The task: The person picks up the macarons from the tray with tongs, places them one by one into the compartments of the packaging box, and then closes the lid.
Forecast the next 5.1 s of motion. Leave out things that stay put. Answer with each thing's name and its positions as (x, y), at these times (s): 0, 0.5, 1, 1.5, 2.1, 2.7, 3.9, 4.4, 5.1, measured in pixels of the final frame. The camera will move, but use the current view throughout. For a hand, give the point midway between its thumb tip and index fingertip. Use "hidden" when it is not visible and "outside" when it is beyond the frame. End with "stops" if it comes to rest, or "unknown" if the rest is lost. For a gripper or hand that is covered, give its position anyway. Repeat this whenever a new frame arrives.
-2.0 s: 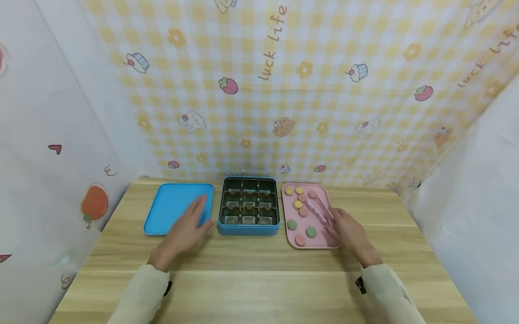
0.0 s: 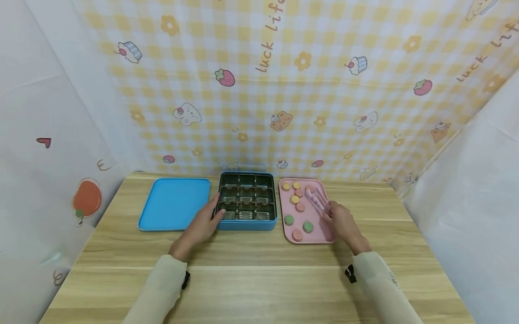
pink tongs: (319, 203) (318, 200) (319, 199) (313, 192) (294, 188) (280, 188) (274, 189) (281, 187) (305, 189)
pink macaron: (309, 190) (309, 190) (310, 189) (304, 181) (284, 178) (269, 179) (263, 181) stops
right hand: (325, 214) (322, 210) (323, 212) (317, 205) (300, 203) (283, 200) (278, 200) (284, 198) (308, 202)

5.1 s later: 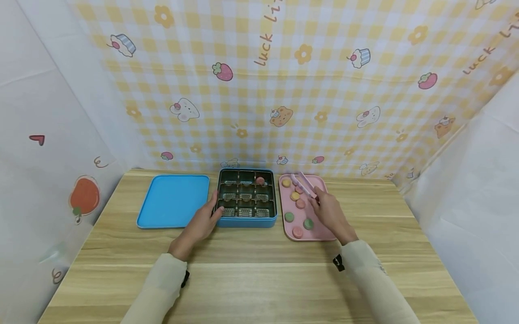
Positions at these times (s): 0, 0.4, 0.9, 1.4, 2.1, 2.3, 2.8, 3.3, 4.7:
pink tongs: (305, 185) (306, 190) (305, 190) (304, 190) (302, 188) (300, 188) (291, 190) (281, 194) (300, 193)
yellow macaron: (296, 183) (296, 183) (296, 181) (295, 181) (292, 179) (290, 178) (281, 179) (270, 185) (261, 197)
right hand: (309, 199) (311, 204) (309, 204) (309, 203) (307, 202) (305, 203) (295, 201) (289, 207) (307, 207)

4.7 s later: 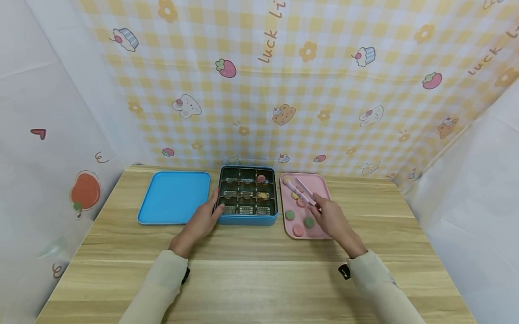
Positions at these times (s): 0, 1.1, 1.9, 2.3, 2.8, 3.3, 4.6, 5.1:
pink tongs: (302, 192) (306, 202) (300, 197) (289, 201) (282, 209) (281, 210) (313, 197) (311, 197)
yellow macaron: (294, 195) (296, 193) (287, 187) (274, 191) (266, 203) (265, 204) (266, 211) (266, 211)
right hand: (308, 206) (313, 216) (306, 207) (298, 210) (293, 218) (292, 218) (320, 202) (317, 205)

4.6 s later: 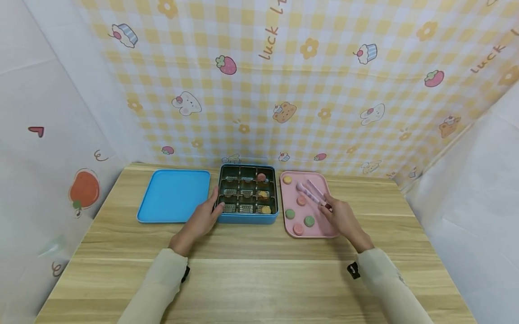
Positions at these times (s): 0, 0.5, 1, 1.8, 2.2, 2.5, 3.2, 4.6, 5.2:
pink tongs: (314, 195) (312, 196) (311, 196) (297, 192) (284, 196) (278, 201) (268, 209) (291, 197) (313, 204)
pink macaron: (301, 185) (301, 185) (302, 186) (286, 181) (271, 187) (264, 193) (254, 202) (245, 209) (245, 209)
right hand: (320, 201) (317, 203) (318, 203) (303, 202) (293, 208) (287, 212) (276, 219) (299, 207) (320, 213)

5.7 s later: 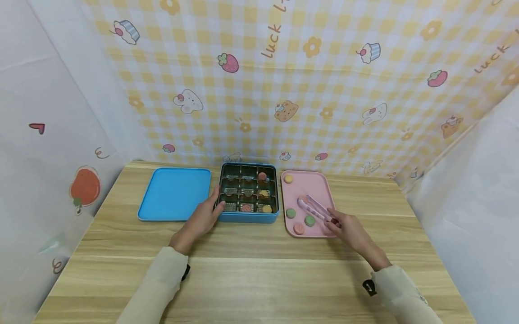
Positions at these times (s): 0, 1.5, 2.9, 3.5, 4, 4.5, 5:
pink tongs: (315, 209) (300, 191) (265, 192) (263, 193) (262, 194) (274, 186) (294, 181)
pink macaron: (303, 199) (287, 179) (252, 184) (250, 187) (246, 192) stops
right hand: (325, 218) (306, 201) (273, 200) (270, 201) (270, 201) (280, 196) (297, 194)

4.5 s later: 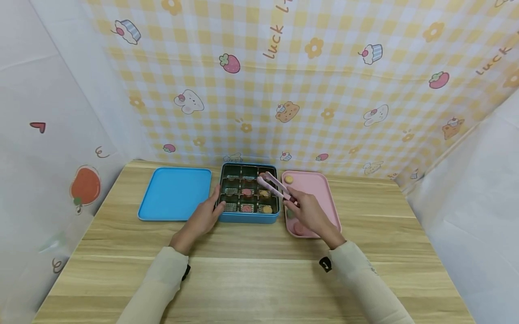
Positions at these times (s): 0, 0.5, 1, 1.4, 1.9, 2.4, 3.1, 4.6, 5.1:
pink tongs: (275, 186) (295, 182) (297, 186) (297, 187) (297, 186) (298, 184) (290, 178) (262, 181) (261, 182)
yellow macaron: (289, 179) (289, 179) (289, 179) (289, 179) (289, 177) (289, 174) (280, 167) (250, 172) (250, 173)
right hand: (281, 197) (298, 195) (303, 200) (304, 202) (304, 201) (303, 197) (295, 193) (265, 192) (264, 190)

